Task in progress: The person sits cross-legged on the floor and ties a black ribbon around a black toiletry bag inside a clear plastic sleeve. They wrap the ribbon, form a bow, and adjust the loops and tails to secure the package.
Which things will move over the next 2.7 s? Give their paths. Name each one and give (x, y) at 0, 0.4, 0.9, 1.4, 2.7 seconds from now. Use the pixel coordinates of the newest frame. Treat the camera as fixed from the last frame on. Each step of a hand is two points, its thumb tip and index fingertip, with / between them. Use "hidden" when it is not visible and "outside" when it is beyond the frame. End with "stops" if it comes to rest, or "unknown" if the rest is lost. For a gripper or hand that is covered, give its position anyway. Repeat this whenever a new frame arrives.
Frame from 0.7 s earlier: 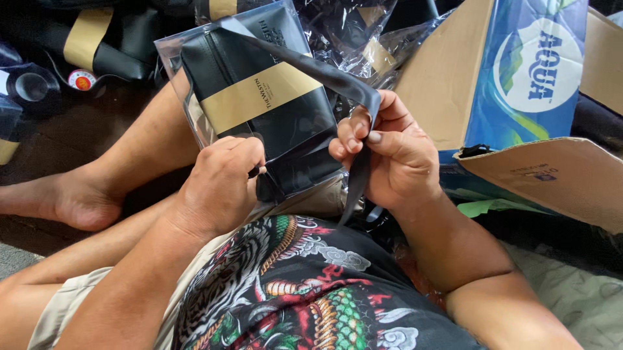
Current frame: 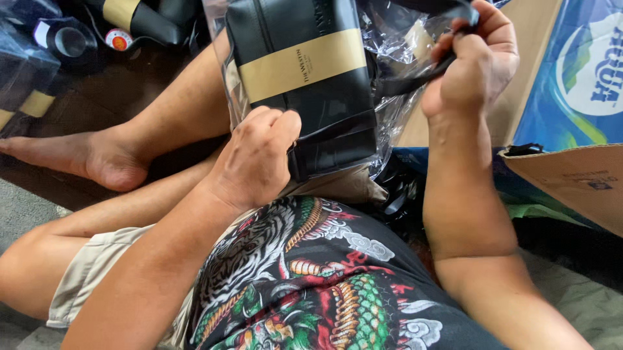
black toiletry bag in clear plastic sleeve: (304, 83) (300, 83) (296, 81) (299, 82) (52, 14)
black satin ribbon: (419, 78) (396, 35) (329, 133) (330, 137) (86, 73)
left hand: (275, 143)/(284, 145) (275, 146)/(279, 154) (270, 130)/(276, 129) (294, 143)/(221, 71) (23, 70)/outside
right hand: (454, 46)/(471, 13) (431, 44)/outside (340, 57)/(343, 4) (344, 48)/(353, 3) (201, 143)/(224, 121)

